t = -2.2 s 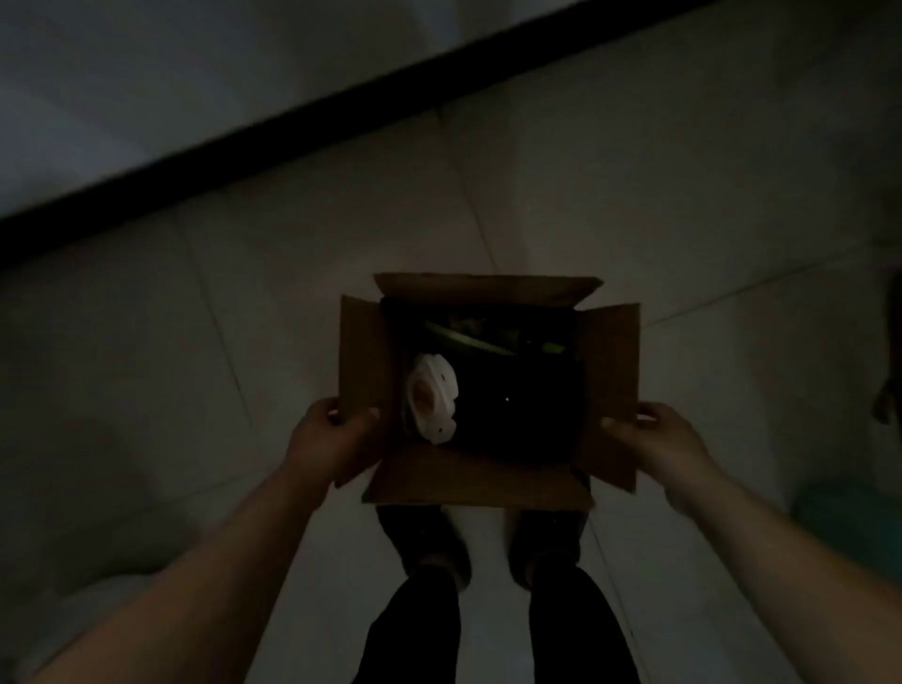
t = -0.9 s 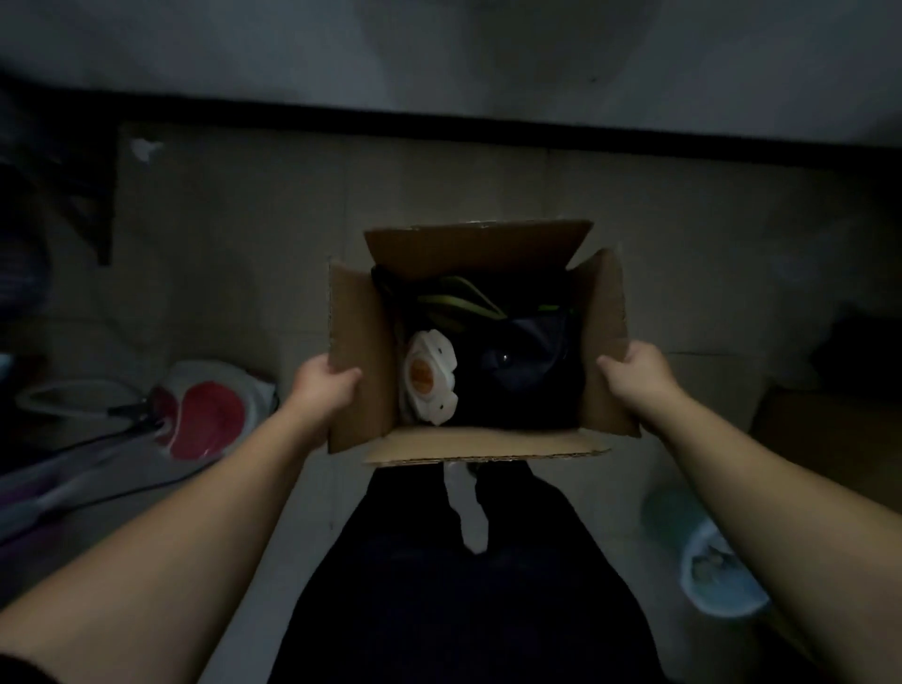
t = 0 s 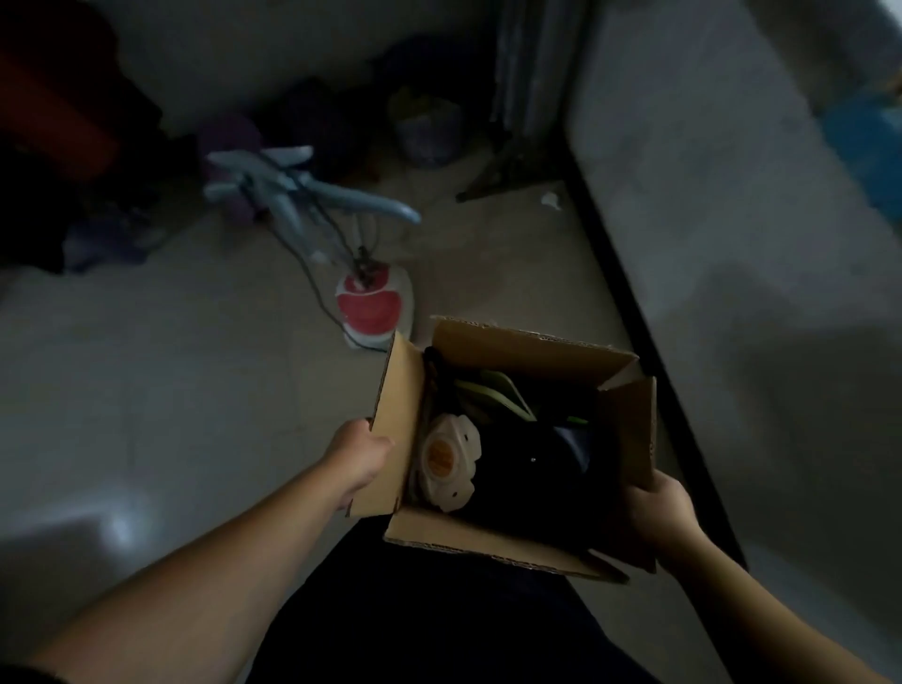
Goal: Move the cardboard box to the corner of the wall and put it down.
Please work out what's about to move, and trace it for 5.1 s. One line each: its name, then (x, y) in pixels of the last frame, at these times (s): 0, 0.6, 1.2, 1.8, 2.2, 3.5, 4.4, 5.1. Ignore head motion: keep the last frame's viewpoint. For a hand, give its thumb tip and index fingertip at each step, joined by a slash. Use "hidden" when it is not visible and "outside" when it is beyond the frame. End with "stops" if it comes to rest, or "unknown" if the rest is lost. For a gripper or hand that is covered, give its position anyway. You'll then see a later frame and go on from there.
open cardboard box: (510, 448) (275, 495) outside outside outside outside outside outside
left hand: (390, 437)/(376, 433) (187, 585)/(199, 578) outside outside outside outside outside outside
right hand: (621, 485)/(614, 488) (399, 425)/(405, 434) (116, 421)/(132, 420) outside outside outside outside outside

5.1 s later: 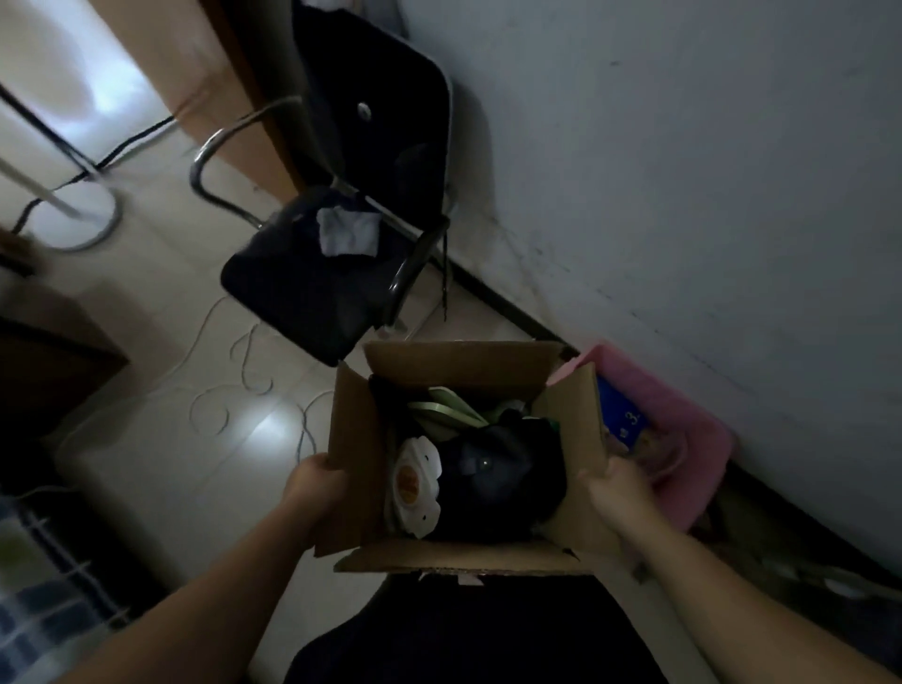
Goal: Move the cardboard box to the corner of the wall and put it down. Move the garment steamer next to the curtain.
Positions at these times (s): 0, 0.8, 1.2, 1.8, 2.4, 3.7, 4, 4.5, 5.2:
open cardboard box: (467, 460) (470, 412) (481, 386) (492, 370) (496, 361) (487, 329) (487, 329) (487, 329) hidden
left hand: (347, 477)/(350, 470) (434, 320)/(437, 324) (451, 313)/(450, 315) (463, 307)/(464, 311) (466, 307)/(465, 311) unknown
right hand: (580, 471)/(583, 481) (561, 392)/(555, 396) (541, 375)/(537, 379) (541, 363)/(533, 363) (539, 362)/(537, 364) (505, 529)/(489, 533) outside outside outside

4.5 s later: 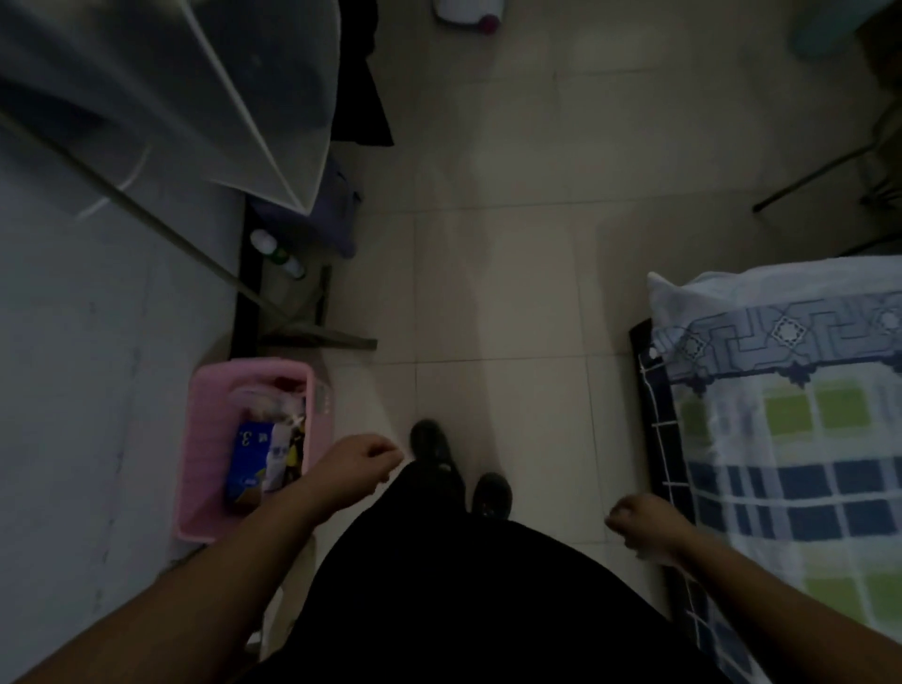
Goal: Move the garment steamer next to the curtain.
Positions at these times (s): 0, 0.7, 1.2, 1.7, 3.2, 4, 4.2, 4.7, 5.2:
left hand: (398, 454)/(401, 463) (391, 202)/(391, 204) (505, 79)/(506, 88) (451, 7)/(453, 0) outside outside outside outside outside
right hand: (611, 521)/(615, 532) (626, 283)/(633, 291) (698, 130)/(703, 124) outside outside outside unknown

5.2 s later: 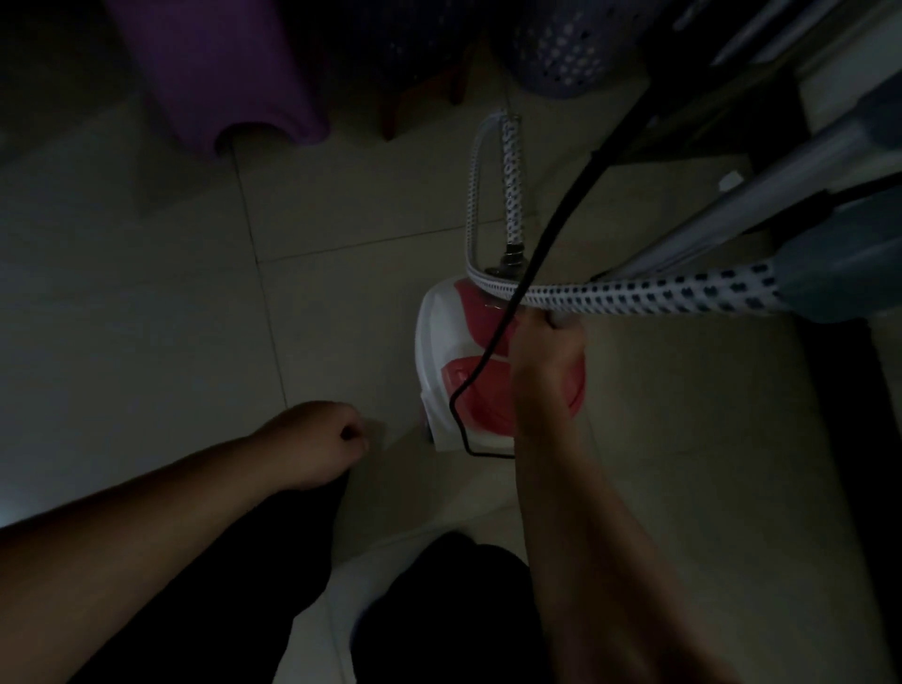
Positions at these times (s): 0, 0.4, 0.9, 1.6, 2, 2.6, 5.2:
red and white garment steamer: (500, 361) (584, 427) outside outside outside outside hidden
left hand: (368, 439)/(361, 441) (300, 558)/(286, 564) unknown
right hand: (536, 317)/(524, 326) (755, 360)/(755, 382) unknown

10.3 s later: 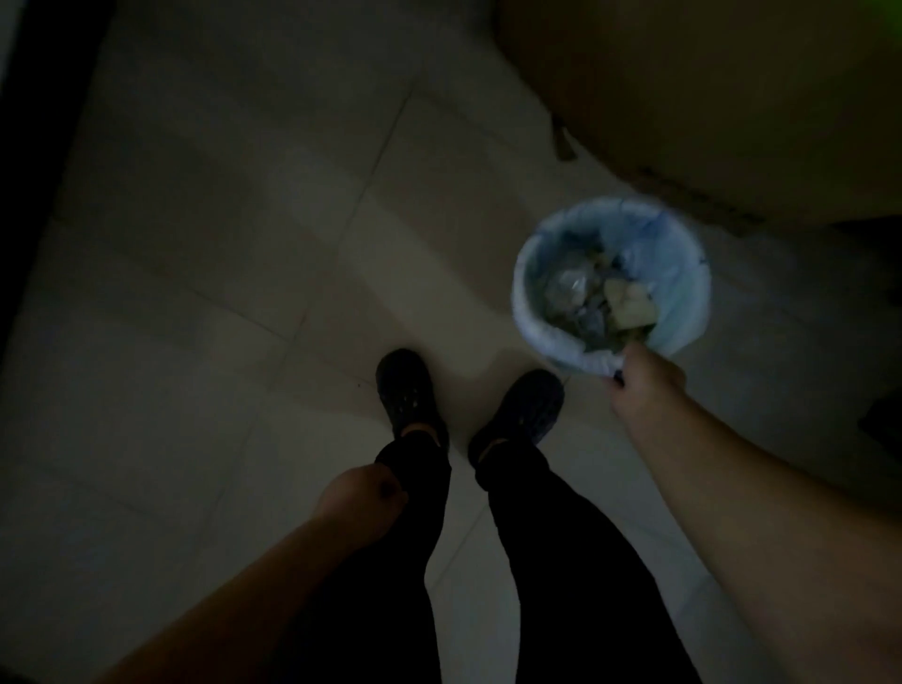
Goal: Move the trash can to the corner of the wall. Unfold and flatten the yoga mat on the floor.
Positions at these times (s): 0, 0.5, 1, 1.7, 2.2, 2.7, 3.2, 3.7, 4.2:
small light blue trash can: (610, 288) (453, 280) outside outside outside outside outside stops
left hand: (401, 489)/(396, 493) outside outside outside unknown
right hand: (628, 350)/(629, 355) (558, 367)/(566, 379) outside/(54, 36) outside (81, 30)/(109, 42) outside/(68, 29) outside unknown

